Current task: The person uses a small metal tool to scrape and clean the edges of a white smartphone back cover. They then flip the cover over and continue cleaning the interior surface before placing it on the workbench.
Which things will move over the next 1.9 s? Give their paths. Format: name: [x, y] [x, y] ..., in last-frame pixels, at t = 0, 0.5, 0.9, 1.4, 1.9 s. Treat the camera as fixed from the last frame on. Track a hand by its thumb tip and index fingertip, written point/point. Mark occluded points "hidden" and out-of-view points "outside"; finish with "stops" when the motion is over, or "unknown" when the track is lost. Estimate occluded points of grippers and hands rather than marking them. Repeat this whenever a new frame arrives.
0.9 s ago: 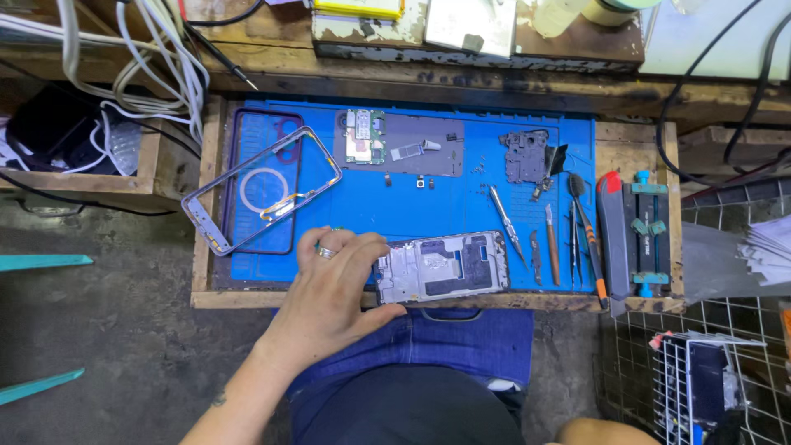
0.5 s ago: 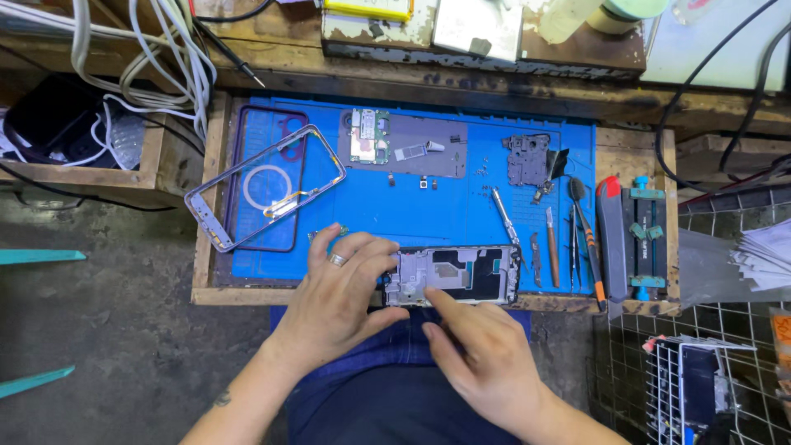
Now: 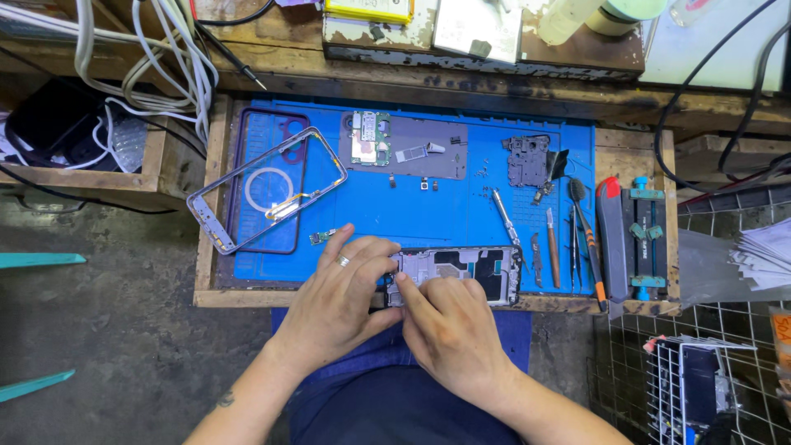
right hand: [409, 317]/[397, 275] [407, 313]/[397, 270] [407, 312]/[396, 275] [405, 313]/[395, 276] [428, 291]/[427, 270]

